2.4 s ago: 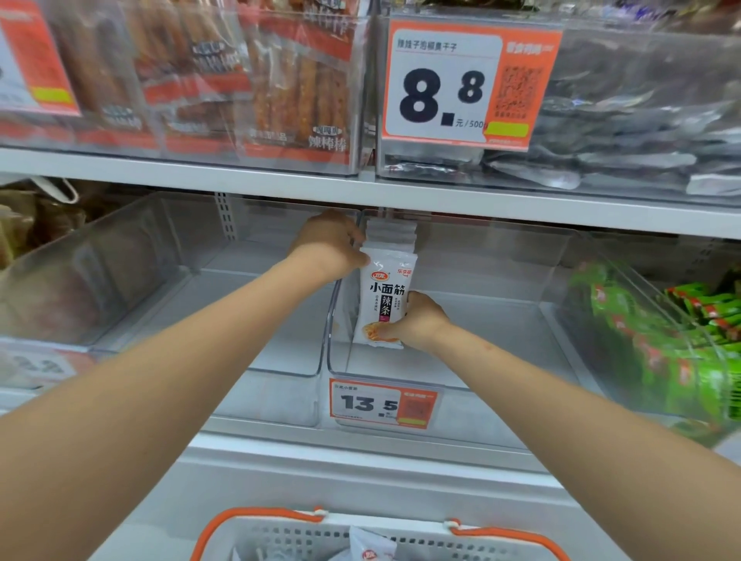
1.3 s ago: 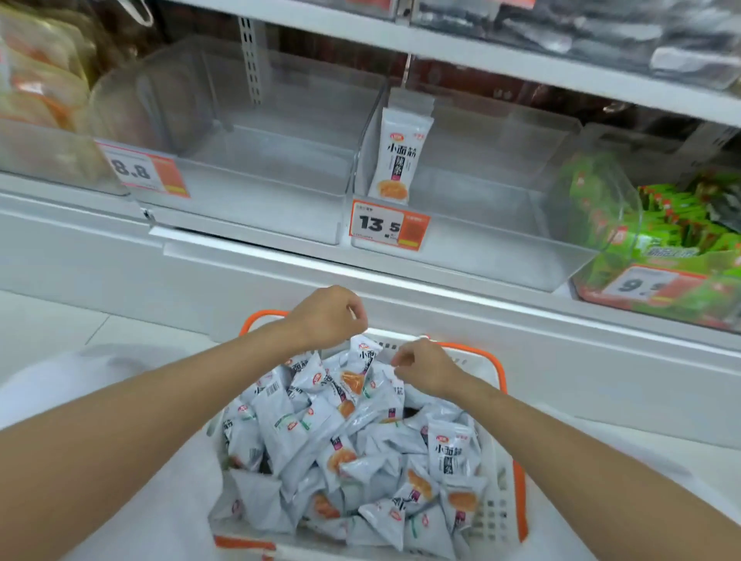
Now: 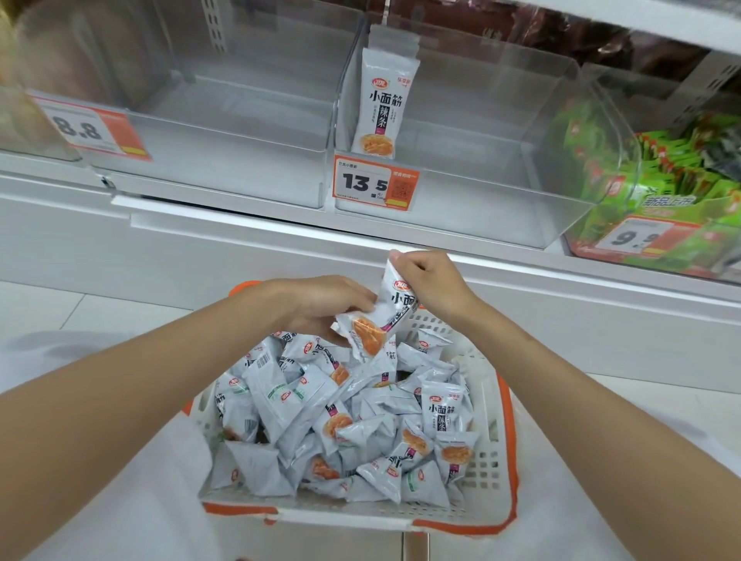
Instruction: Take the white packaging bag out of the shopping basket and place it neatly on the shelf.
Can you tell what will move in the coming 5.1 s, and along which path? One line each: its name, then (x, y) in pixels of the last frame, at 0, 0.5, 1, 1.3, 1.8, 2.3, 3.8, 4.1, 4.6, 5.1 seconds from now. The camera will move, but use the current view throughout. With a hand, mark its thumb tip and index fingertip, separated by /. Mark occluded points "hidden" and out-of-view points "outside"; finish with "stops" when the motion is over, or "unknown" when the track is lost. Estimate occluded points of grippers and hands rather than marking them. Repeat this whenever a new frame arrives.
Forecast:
white snack packet: (384, 310) (395, 297) (397, 250) (435, 113) (390, 135) (380, 131) (383, 113) stops
white snack packet: hidden hidden hidden hidden hidden hidden hidden hidden (360, 402) (368, 294)
left hand: (382, 307)/(390, 315) (399, 316)/(389, 319) (394, 282)/(393, 267) (421, 101)/(426, 90) (382, 82)/(379, 74) (374, 72)/(371, 67) (365, 226)/(363, 227) (327, 307)/(329, 313) (328, 333)/(337, 326) (370, 341)/(370, 325)
right hand: (391, 253)/(417, 283) (423, 243)/(433, 279) (409, 244)/(408, 240) (447, 98)/(462, 80) (394, 121)/(404, 111) (374, 135)/(403, 114) (386, 237)/(379, 230) (387, 384)/(379, 379) (371, 404)/(381, 397) (396, 278)/(390, 290)

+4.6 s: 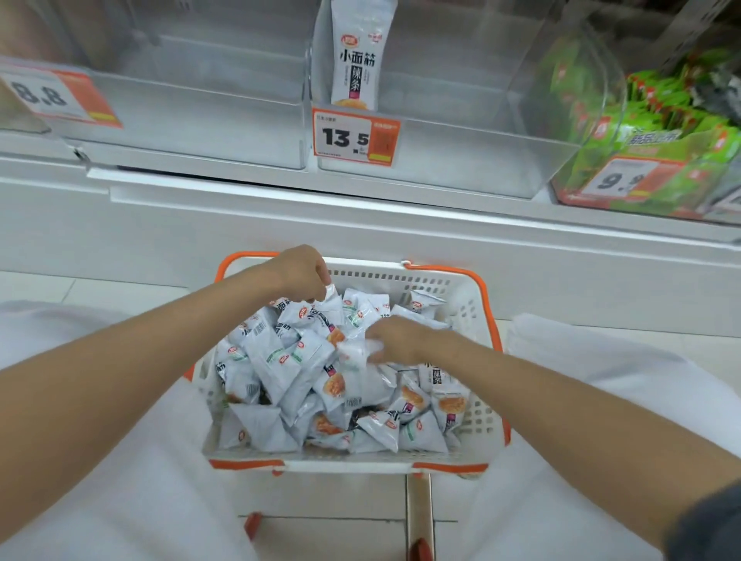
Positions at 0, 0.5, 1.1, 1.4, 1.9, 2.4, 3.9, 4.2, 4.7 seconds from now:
white snack packet: (357, 361) (356, 253) (376, 236) (372, 245) (387, 243) (380, 187) (355, 77) (357, 74) (356, 65)
left hand: (319, 295)/(328, 288) (361, 298)/(361, 284) (394, 292)/(381, 240) (368, 299)/(384, 279) (394, 255)/(403, 274) (366, 185)/(379, 200) (334, 23)/(337, 8) (341, 19)/outside (357, 168)/(351, 170)
right hand: (367, 361)/(376, 355) (382, 233)/(378, 247) (401, 203)/(396, 223) (396, 168)/(401, 205) (416, 146)/(432, 201) (398, 185)/(388, 177) (353, 112)/(363, 101) (357, 112)/(373, 104) (383, 173)/(376, 169)

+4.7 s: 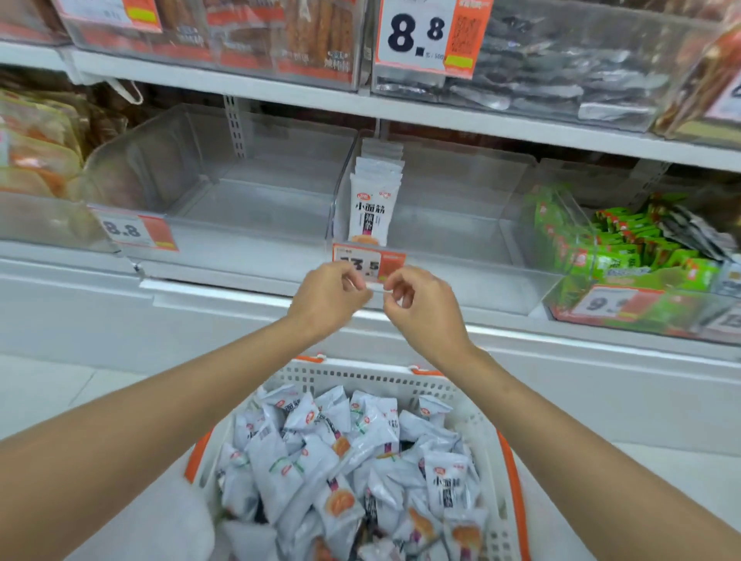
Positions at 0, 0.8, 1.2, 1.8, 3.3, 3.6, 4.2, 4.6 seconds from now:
white snack packet: hidden hidden (379, 390) (380, 358) (371, 326) (399, 201) (371, 220) (372, 218)
left hand: (368, 291)/(362, 293) (346, 419)/(347, 418) (373, 436)/(376, 392) (369, 402)/(371, 392) (360, 368)/(364, 358) (360, 252)/(357, 231) (360, 184)/(360, 176) (353, 181)/(355, 169)
right hand: (391, 297)/(384, 293) (393, 469)/(389, 475) (394, 379)/(395, 384) (418, 349)/(415, 345) (404, 319)/(402, 321) (433, 188)/(431, 186) (386, 209)/(394, 201) (380, 229)/(385, 225)

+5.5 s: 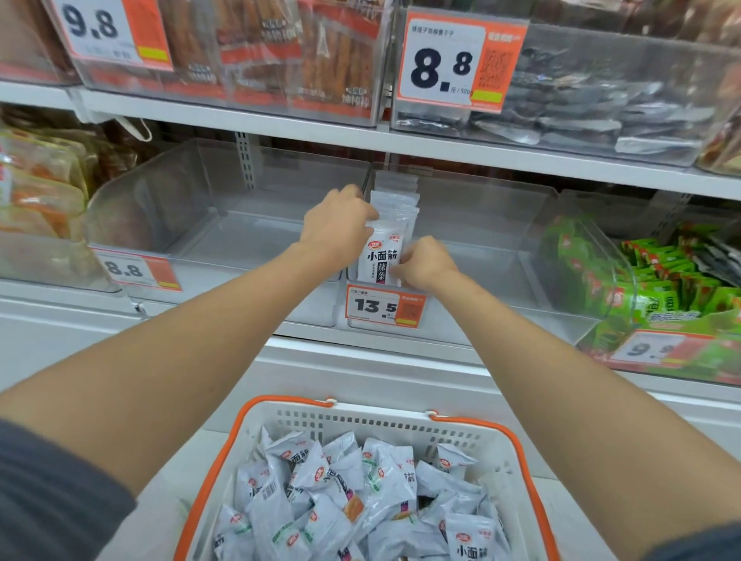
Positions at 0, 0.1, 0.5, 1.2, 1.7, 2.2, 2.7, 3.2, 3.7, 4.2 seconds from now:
white snack packet: hidden hidden hidden hidden hidden (393, 522) (395, 429) (394, 425) (402, 358) (420, 217)
left hand: (365, 223)/(375, 208) (367, 226)/(376, 207) (370, 236)/(384, 205) (390, 302)/(386, 302) (350, 439)/(354, 447) (362, 460)/(369, 452) (384, 466)/(375, 457) (381, 463)/(382, 454) (388, 359)/(397, 347) (393, 208)/(381, 184)
right hand: (391, 272)/(398, 277) (392, 275)/(407, 277) (389, 275)/(400, 277) (428, 319)/(415, 310) (419, 512)/(413, 491) (419, 504)/(406, 505) (405, 378)/(432, 419) (421, 346)/(438, 399) (425, 348)/(424, 337) (441, 205)/(441, 192)

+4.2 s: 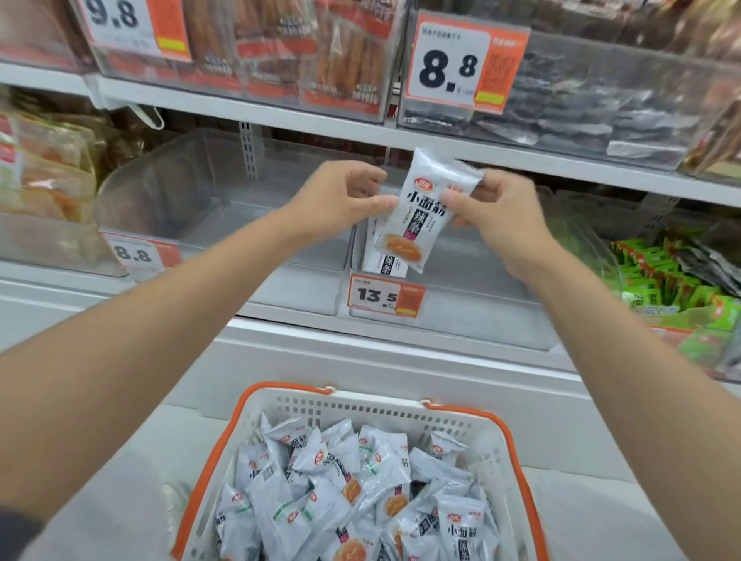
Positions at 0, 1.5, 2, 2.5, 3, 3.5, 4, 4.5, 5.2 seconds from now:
white snack packet: (424, 211) (387, 255) stops
white snack packet: (326, 465) (326, 465) (326, 465) (326, 465) (326, 465) (343, 460) (366, 397) (390, 410) (407, 337)
left hand: (398, 202)/(387, 179) (384, 241)/(390, 216) (384, 234)/(388, 212) (389, 303)/(388, 303) (341, 413)/(346, 413) (320, 421)/(321, 420) (390, 416)/(351, 402) (396, 423)/(378, 433) (402, 360)/(399, 356)
right hand: (443, 200)/(443, 188) (402, 276)/(387, 275) (424, 274)/(411, 287) (419, 313)/(413, 307) (383, 486)/(383, 468) (347, 489)/(359, 473) (390, 414)/(387, 393) (414, 358)/(424, 391) (423, 318)/(422, 321)

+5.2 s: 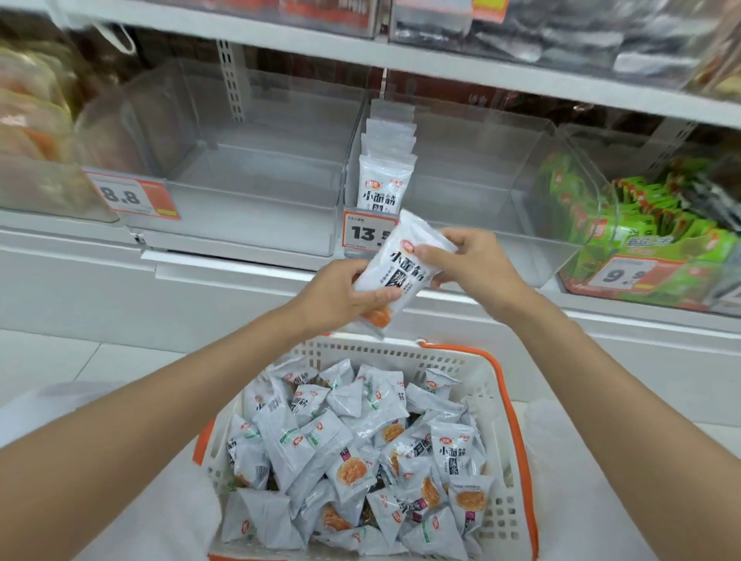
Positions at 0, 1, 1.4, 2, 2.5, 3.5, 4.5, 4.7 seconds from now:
white snack packet: (401, 271) (386, 193) (382, 194) (382, 194) (382, 194) (382, 194) hidden hidden
white snack packet: hidden hidden hidden hidden (386, 362) (388, 316) (397, 177) (390, 180)
left hand: (396, 293)/(393, 290) (377, 190)/(369, 154) (379, 185)/(362, 131) (355, 370)/(351, 369) (356, 397)/(354, 362) (384, 345)/(392, 323) (388, 193)/(387, 173) (384, 183)/(377, 173)
right hand: (417, 252)/(415, 255) (393, 197)/(394, 199) (412, 197)/(426, 167) (408, 410)/(406, 392) (391, 368)/(379, 340) (403, 309)/(411, 287) (400, 200)/(395, 189) (394, 205)/(391, 195)

